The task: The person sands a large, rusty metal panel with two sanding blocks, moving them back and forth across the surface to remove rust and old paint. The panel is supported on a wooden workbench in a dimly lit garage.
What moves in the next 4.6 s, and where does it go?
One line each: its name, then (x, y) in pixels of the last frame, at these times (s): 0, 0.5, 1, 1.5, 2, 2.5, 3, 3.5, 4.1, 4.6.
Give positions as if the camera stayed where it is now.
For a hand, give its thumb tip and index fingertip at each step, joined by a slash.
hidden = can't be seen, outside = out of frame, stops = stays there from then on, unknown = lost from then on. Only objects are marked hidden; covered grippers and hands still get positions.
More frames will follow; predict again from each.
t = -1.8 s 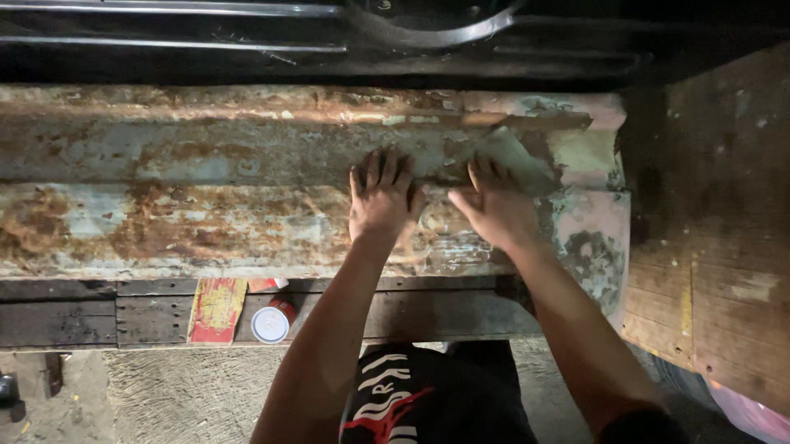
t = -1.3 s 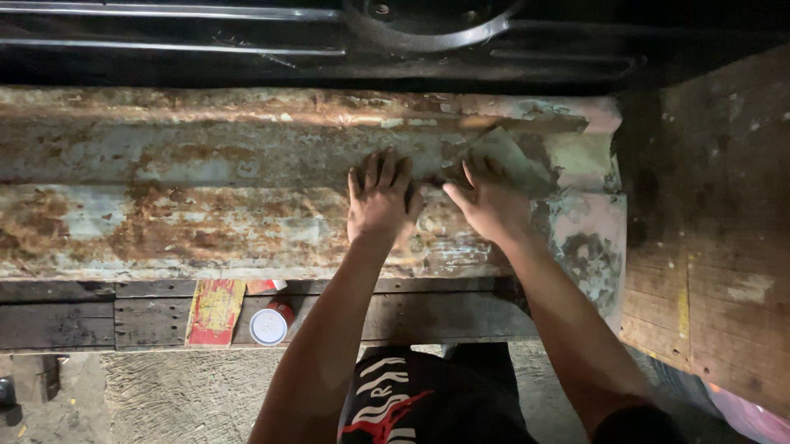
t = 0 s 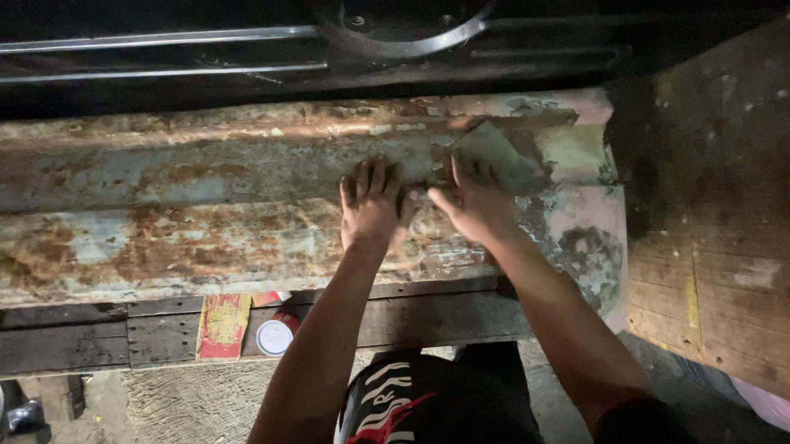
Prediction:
folded grey-green sandpaper: (499, 158) (497, 159) (478, 153) (494, 148) (482, 167) (481, 157) (485, 145) (476, 154) (485, 174) (481, 167)
right hand: (430, 201)/(460, 160) (437, 197)/(458, 165) (468, 183)/(480, 152) (468, 175)/(470, 163) (455, 182)/(466, 185) (459, 183)/(465, 183) (465, 173)/(473, 181) (464, 177)/(472, 188) (467, 186)/(474, 193) (461, 190)/(476, 204)

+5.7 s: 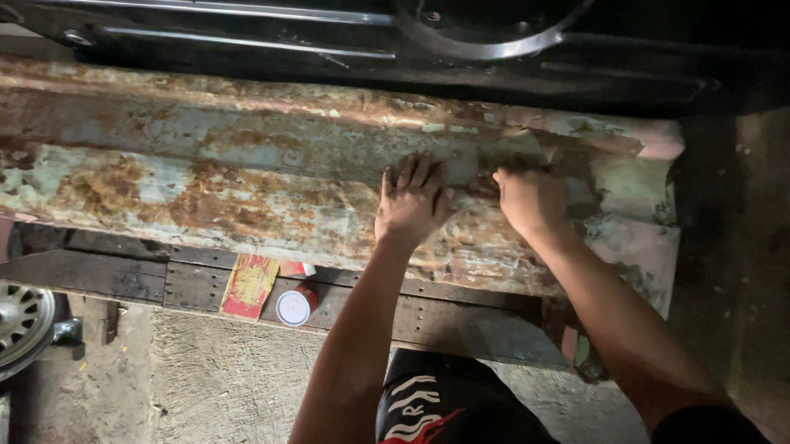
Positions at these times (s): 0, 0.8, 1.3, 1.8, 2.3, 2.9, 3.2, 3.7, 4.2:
folded grey-green sandpaper: (516, 154) (517, 158) (507, 158) (513, 169) (516, 172) (521, 179) (530, 186) (527, 166) (589, 171)
right hand: (495, 177)/(505, 190) (500, 185)/(511, 193) (494, 186)/(508, 185) (497, 195)/(504, 185) (500, 193)/(503, 198) (500, 202)/(506, 207) (522, 207)/(515, 204) (514, 203)/(522, 204) (575, 190)/(581, 196)

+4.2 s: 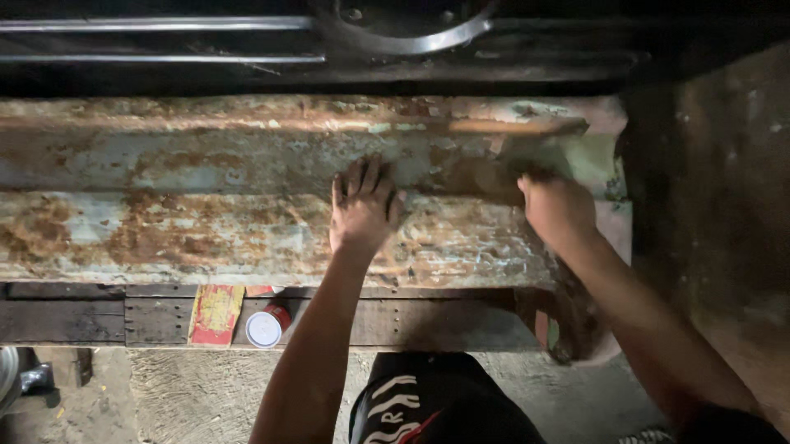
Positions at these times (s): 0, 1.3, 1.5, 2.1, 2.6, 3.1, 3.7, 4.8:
folded grey-green sandpaper: (533, 160) (560, 160) (545, 149) (519, 164) (485, 177) (521, 183) (404, 232) (384, 250)
left hand: (400, 195)/(388, 165) (399, 189)/(387, 155) (401, 196)/(387, 155) (394, 197)/(384, 156) (392, 196)/(383, 162) (335, 207)/(332, 172) (258, 241)/(251, 207) (269, 244)/(269, 206)
right hand: (522, 180)/(529, 185) (553, 189)/(562, 191) (540, 170)/(551, 160) (519, 193)/(503, 182) (485, 204)/(477, 206) (515, 224)/(519, 203) (392, 267)/(390, 249) (351, 261)/(367, 229)

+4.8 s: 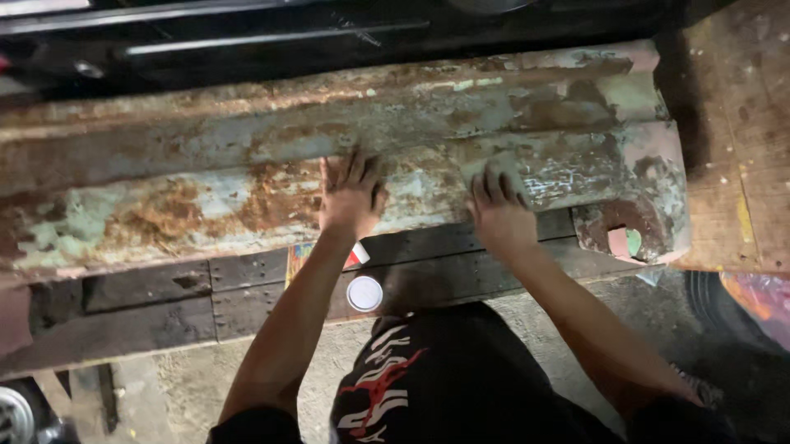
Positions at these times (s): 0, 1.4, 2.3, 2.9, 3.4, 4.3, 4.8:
folded grey-green sandpaper: (496, 179) (488, 144) (506, 137) (501, 182) (490, 166) (468, 149) (471, 141)
left hand: (384, 191)/(378, 158) (397, 190)/(384, 160) stops
right hand: (466, 193)/(476, 165) (452, 182)/(467, 141) (479, 179)/(486, 150) (478, 210)/(479, 182) (465, 210)/(467, 174) (451, 200)/(455, 167) (452, 188)/(456, 153)

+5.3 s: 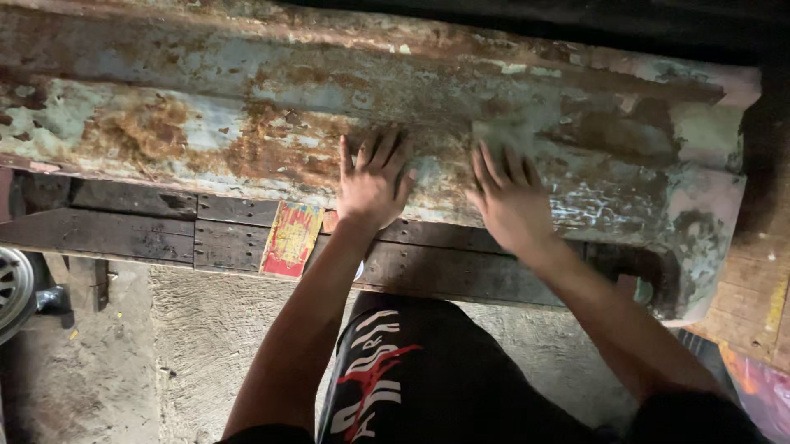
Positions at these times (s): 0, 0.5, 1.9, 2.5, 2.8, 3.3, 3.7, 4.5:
folded grey-green sandpaper: (502, 146) (499, 147) (522, 197) (580, 153) (529, 152) (516, 132) (519, 153) (560, 185)
right hand: (465, 194)/(477, 155) (457, 194)/(472, 155) (489, 234)/(498, 197) (541, 197)/(550, 171) (497, 186)/(507, 151) (483, 173)/(498, 144) (488, 194)/(501, 160) (552, 200)/(579, 195)

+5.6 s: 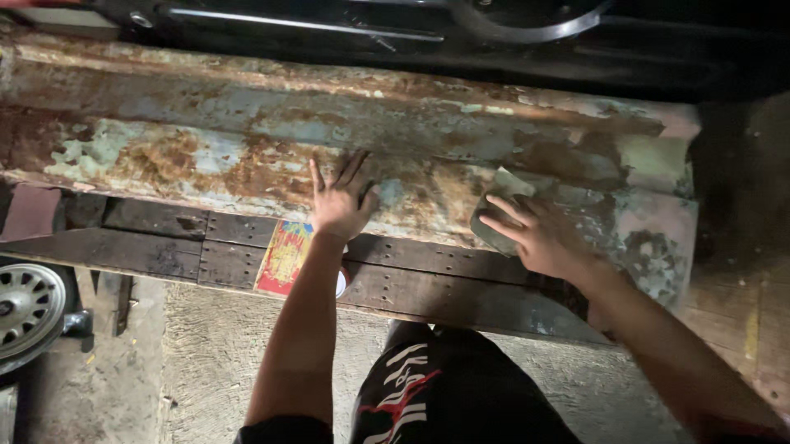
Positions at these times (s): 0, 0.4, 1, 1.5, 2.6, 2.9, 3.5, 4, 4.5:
folded grey-green sandpaper: (501, 210) (485, 209) (502, 211) (506, 210) (496, 233) (488, 230) (490, 219) (507, 244) (521, 243)
left hand: (375, 191)/(371, 158) (375, 189)/(371, 156) (381, 188)/(373, 149) (379, 185)/(371, 145) (430, 197)/(430, 159) (430, 197)/(429, 157) (427, 198)/(425, 159) stops
right hand: (517, 236)/(480, 218) (491, 241)/(471, 208) (501, 231)/(492, 203) (495, 227)/(492, 200) (493, 249)/(462, 228) (484, 250)/(458, 226) (489, 240)/(470, 212) (509, 250)/(475, 222) (502, 246)/(486, 218)

